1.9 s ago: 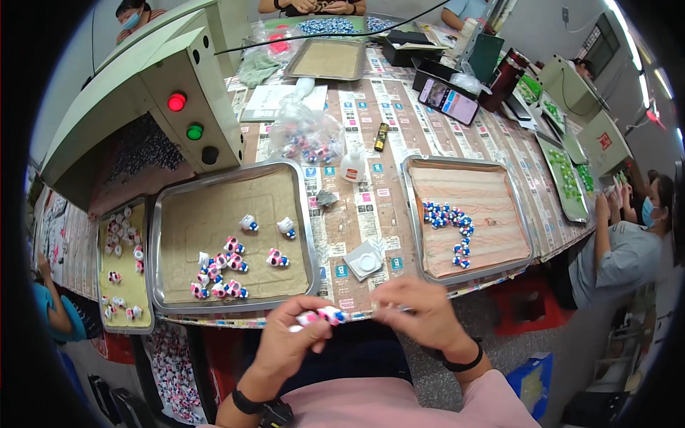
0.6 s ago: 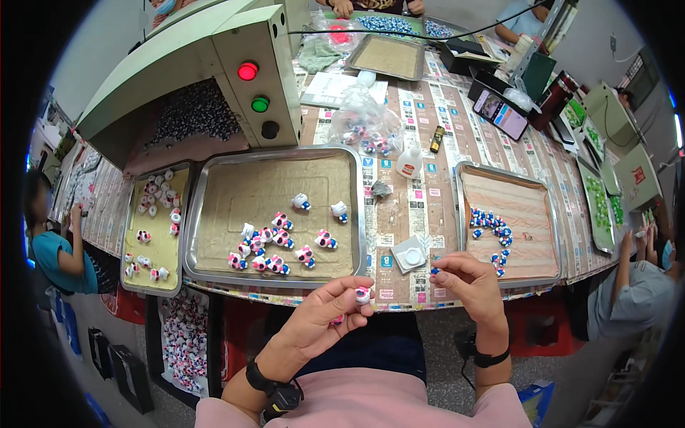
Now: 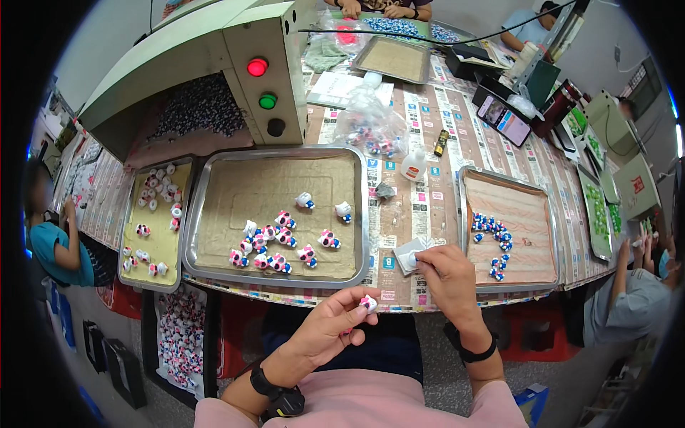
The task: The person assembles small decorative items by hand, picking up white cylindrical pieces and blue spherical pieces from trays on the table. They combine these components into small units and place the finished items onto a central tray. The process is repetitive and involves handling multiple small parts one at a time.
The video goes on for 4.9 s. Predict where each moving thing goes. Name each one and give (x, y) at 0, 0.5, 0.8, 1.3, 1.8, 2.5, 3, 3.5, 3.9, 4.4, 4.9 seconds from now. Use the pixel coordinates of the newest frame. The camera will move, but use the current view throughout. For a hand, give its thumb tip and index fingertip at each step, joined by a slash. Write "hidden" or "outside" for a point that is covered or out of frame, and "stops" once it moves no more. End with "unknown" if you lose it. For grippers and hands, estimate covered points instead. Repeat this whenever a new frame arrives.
white and pink figurine head: (368, 304) (381, 299) (383, 301) (383, 307) (313, 260) stops
small blue figurine body: (419, 283) (402, 293) (394, 301) (390, 308) (324, 261) stops
white and pink figurine head: hidden hidden hidden hidden hidden (341, 294) (368, 300) (374, 306) (383, 304) (387, 310) (374, 294)
small blue figurine body: hidden hidden hidden hidden hidden (464, 258) (433, 271) (420, 275) (409, 279) (397, 310) (385, 294)
left hand: (364, 308)/(375, 293) (376, 306)/(381, 288) (378, 308)/(384, 291) (379, 314)/(383, 299) (316, 270)/(312, 254) (348, 303)/(349, 279) (364, 304)/(376, 286) (371, 311)/(383, 294) (375, 307)/(387, 292) (383, 315)/(390, 298) (369, 301)/(369, 283)
right hand: (423, 264)/(421, 254) (408, 299)/(406, 285) (399, 307)/(396, 294) (394, 313)/(391, 299) (480, 250)/(479, 235) (463, 265)/(462, 252) (436, 275)/(433, 263) (420, 263)/(420, 255) (414, 287)/(415, 276) (401, 315)/(401, 303) (399, 310)/(397, 293)

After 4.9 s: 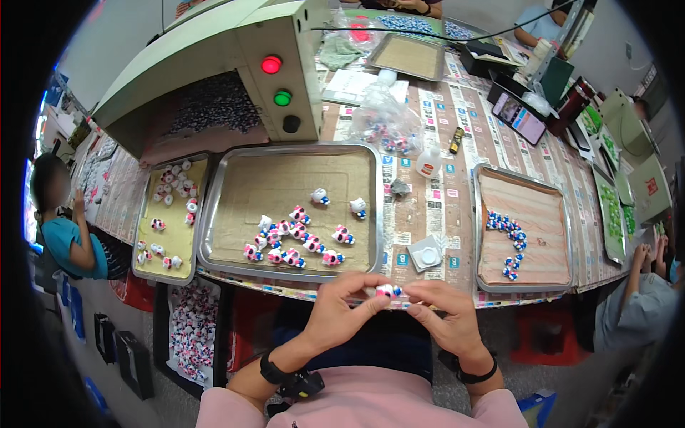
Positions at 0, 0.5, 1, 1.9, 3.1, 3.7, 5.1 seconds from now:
white and pink figurine head: (385, 291) (340, 252) stops
small blue figurine body: (397, 291) (351, 254) stops
handful of white and pink figurine heads: hidden (183, 213) (192, 194) (172, 218) (355, 312) (384, 324) (384, 313)
small blue figurine body: hidden hidden hidden hidden (505, 258) (444, 272) (405, 311)
left hand: (381, 298)/(382, 280) (288, 249)/(277, 223) (196, 205)/(186, 175) (168, 206)/(170, 205) (337, 284)/(367, 288) (384, 303)/(402, 299) (395, 312)/(400, 305)
right hand: (410, 308)/(408, 291) (427, 300)/(425, 289) (426, 304)/(424, 295) (434, 307)/(432, 299) (501, 259)/(501, 250) (449, 277)/(448, 265) (413, 315)/(411, 302)

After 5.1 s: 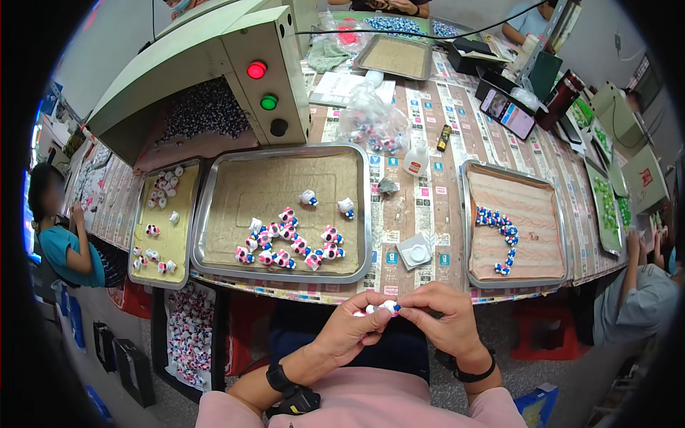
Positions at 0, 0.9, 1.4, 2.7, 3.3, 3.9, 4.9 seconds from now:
handful of white and pink figurine heads: (374, 310) (304, 267) (268, 242) (365, 318) (371, 322) (369, 322) (360, 325)
small blue figurine body: (396, 308) (312, 260) hidden hidden hidden hidden hidden
small blue figurine body: hidden hidden (496, 268) (472, 265) (437, 256) (424, 253) (400, 303)
left hand: (387, 310)/(391, 302) (305, 270)/(301, 256) (284, 243)/(284, 222) (367, 299)/(386, 287) (377, 304)/(394, 293) stops
right hand: (404, 312)/(402, 299) (481, 279)/(481, 270) (502, 271)/(504, 262) (472, 272)/(474, 259) (437, 266)/(435, 254) (428, 258)/(424, 247) (408, 310)/(405, 294)

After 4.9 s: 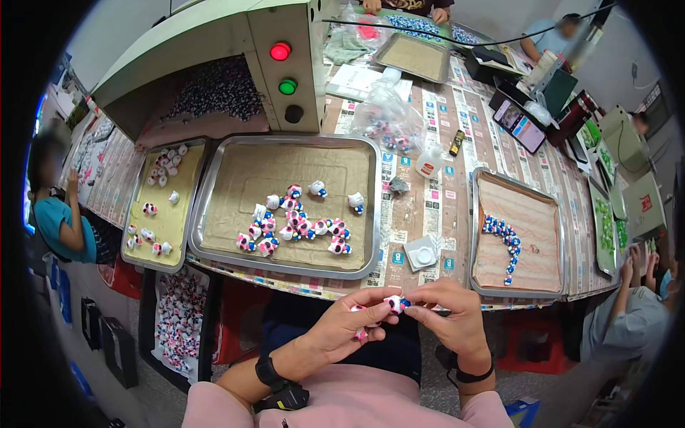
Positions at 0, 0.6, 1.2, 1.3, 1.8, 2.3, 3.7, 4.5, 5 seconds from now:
handful of white and pink figurine heads: (362, 323) (335, 292) (274, 259) (304, 280) (378, 321) (378, 322) (376, 322) (379, 314) (335, 293)
small blue figurine body: (405, 304) (383, 293) (312, 252) stops
small blue figurine body: hidden hidden (510, 273) (509, 268) (473, 273) (438, 260) (407, 305) (398, 313) (285, 252)
left hand: (384, 305)/(397, 292) (364, 292)/(370, 279) (298, 243)/(295, 259) (300, 245)/(314, 268) (386, 303)/(400, 292) (385, 307)/(401, 292) (386, 306)/(394, 294) (385, 313)/(389, 302) (276, 257)/(274, 240)
right hand: (412, 312)/(411, 295) (423, 307)/(426, 289) (515, 278)/(519, 272) (510, 273)/(514, 268) (476, 280)/(473, 266) (443, 266)/(443, 255) (413, 310)/(414, 297) (404, 319)/(403, 306) (519, 282)/(521, 274)

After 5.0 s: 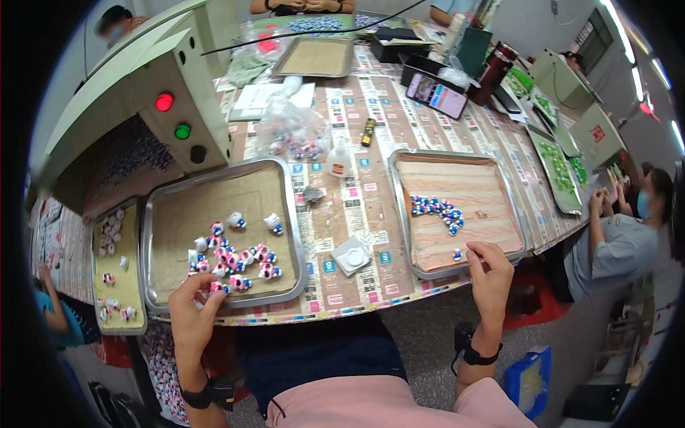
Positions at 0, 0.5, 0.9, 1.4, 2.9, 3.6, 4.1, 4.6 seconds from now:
handful of white and pink figurine heads: (276, 318) (225, 304) (308, 325) (318, 333) (319, 307) (316, 312) (314, 316) (321, 317)
small blue figurine body: (457, 255) (453, 246) (381, 269) hidden (333, 303) (261, 254) stops
small blue figurine body: hidden hidden hidden hidden hidden (455, 230) (453, 231) (419, 254)
left hand: (219, 295)/(214, 280) (234, 308)/(222, 285) (301, 305)/(320, 293) (312, 316)/(326, 299) (314, 311)/(320, 295) (266, 289)/(264, 274) (308, 313)/(316, 304) (314, 317)/(330, 300)
right hand: (470, 255)/(470, 246) (451, 252)/(452, 241) (386, 274)/(381, 262) (364, 257)/(360, 250) (349, 314)/(342, 292) (463, 237)/(463, 224) (454, 234)/(453, 226) (420, 259)/(416, 247)

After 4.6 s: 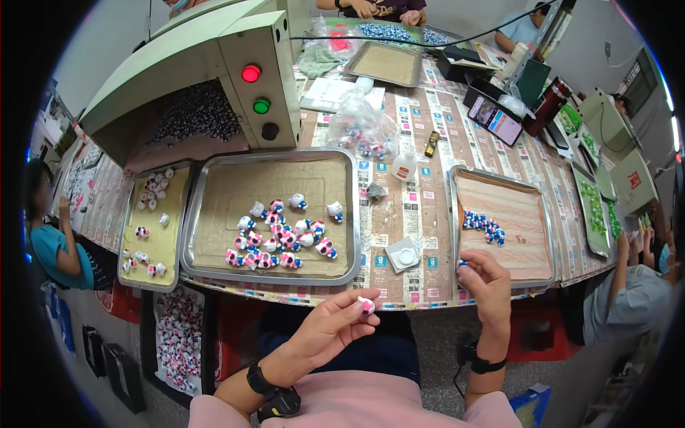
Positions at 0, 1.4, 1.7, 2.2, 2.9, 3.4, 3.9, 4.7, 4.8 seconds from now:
small blue figurine body: (463, 263) (396, 286) (386, 305) (385, 314) hidden hidden hidden hidden hidden
handful of white and pink figurine heads: (142, 263) (142, 263) (142, 263) (142, 263) (142, 263) (145, 260) (162, 250) (141, 245) (140, 245)
left hand: (359, 305)/(376, 292) (368, 308)/(379, 294) (370, 312)/(379, 294) (371, 317)/(379, 304) (230, 252)/(215, 231) (140, 249)/(131, 248) (169, 254)/(159, 238) (131, 232)/(136, 226) (132, 233)/(136, 228)
right hand: (463, 268)/(461, 256) (404, 292)/(400, 278) (393, 310)/(388, 296) (391, 318)/(386, 302) (412, 301)/(410, 290) (409, 310)/(406, 301) (406, 312)/(403, 304) (429, 305)/(430, 296) (435, 301)/(435, 291)

